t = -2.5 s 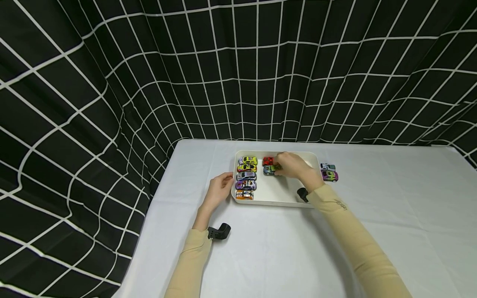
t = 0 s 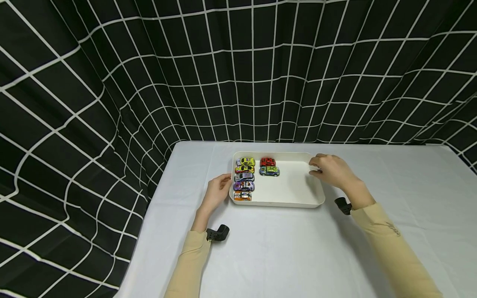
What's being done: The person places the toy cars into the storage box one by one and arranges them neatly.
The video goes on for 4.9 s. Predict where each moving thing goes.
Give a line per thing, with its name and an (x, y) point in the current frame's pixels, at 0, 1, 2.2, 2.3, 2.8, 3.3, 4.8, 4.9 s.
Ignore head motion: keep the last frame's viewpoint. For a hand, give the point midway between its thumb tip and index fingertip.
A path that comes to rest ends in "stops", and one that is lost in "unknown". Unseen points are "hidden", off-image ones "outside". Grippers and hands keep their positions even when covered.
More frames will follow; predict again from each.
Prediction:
purple and green toy car: hidden (327, 175) (326, 175) (327, 175) (327, 172) (325, 169) (286, 173) (284, 173)
right hand: (315, 170) (331, 174) (332, 176) (332, 176) (338, 173) (336, 170) (297, 174) (294, 175)

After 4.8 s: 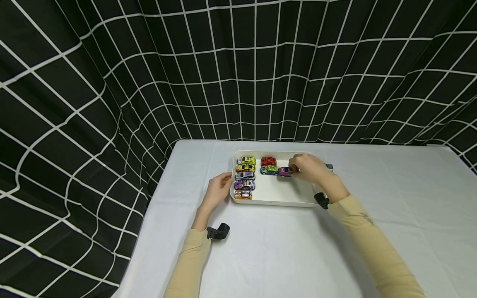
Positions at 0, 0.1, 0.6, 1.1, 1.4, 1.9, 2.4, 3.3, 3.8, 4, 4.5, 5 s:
purple and green toy car: (287, 172) (285, 173) (276, 175) (272, 177) stops
right hand: (298, 173) (296, 174) (285, 176) (281, 178) (280, 178) (279, 178) (279, 179) (292, 167) (317, 163) (324, 165) (330, 165) (329, 166)

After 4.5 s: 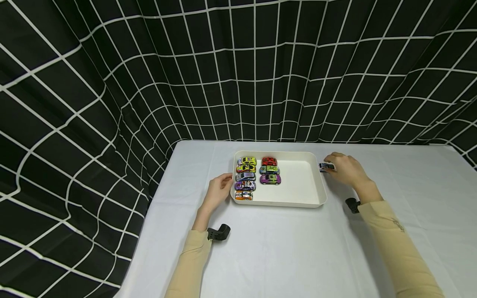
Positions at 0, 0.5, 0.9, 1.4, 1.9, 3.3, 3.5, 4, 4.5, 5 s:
white and teal toy car: (327, 167) (327, 167) (326, 167) (327, 168) (329, 168) (298, 174) (293, 177) (282, 184) (273, 188) (270, 189)
right hand: (331, 165) (330, 166) (329, 167) (330, 168) (338, 168) (307, 175) (301, 178) (289, 185) (280, 190) (277, 191)

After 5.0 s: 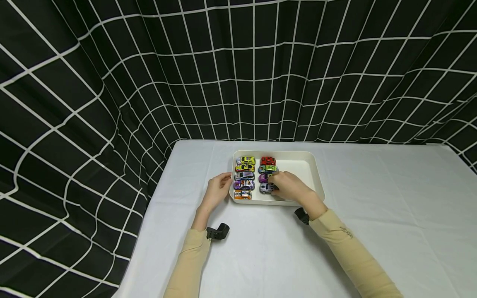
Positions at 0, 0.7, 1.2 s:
right hand: (276, 190) (274, 191) (285, 183)

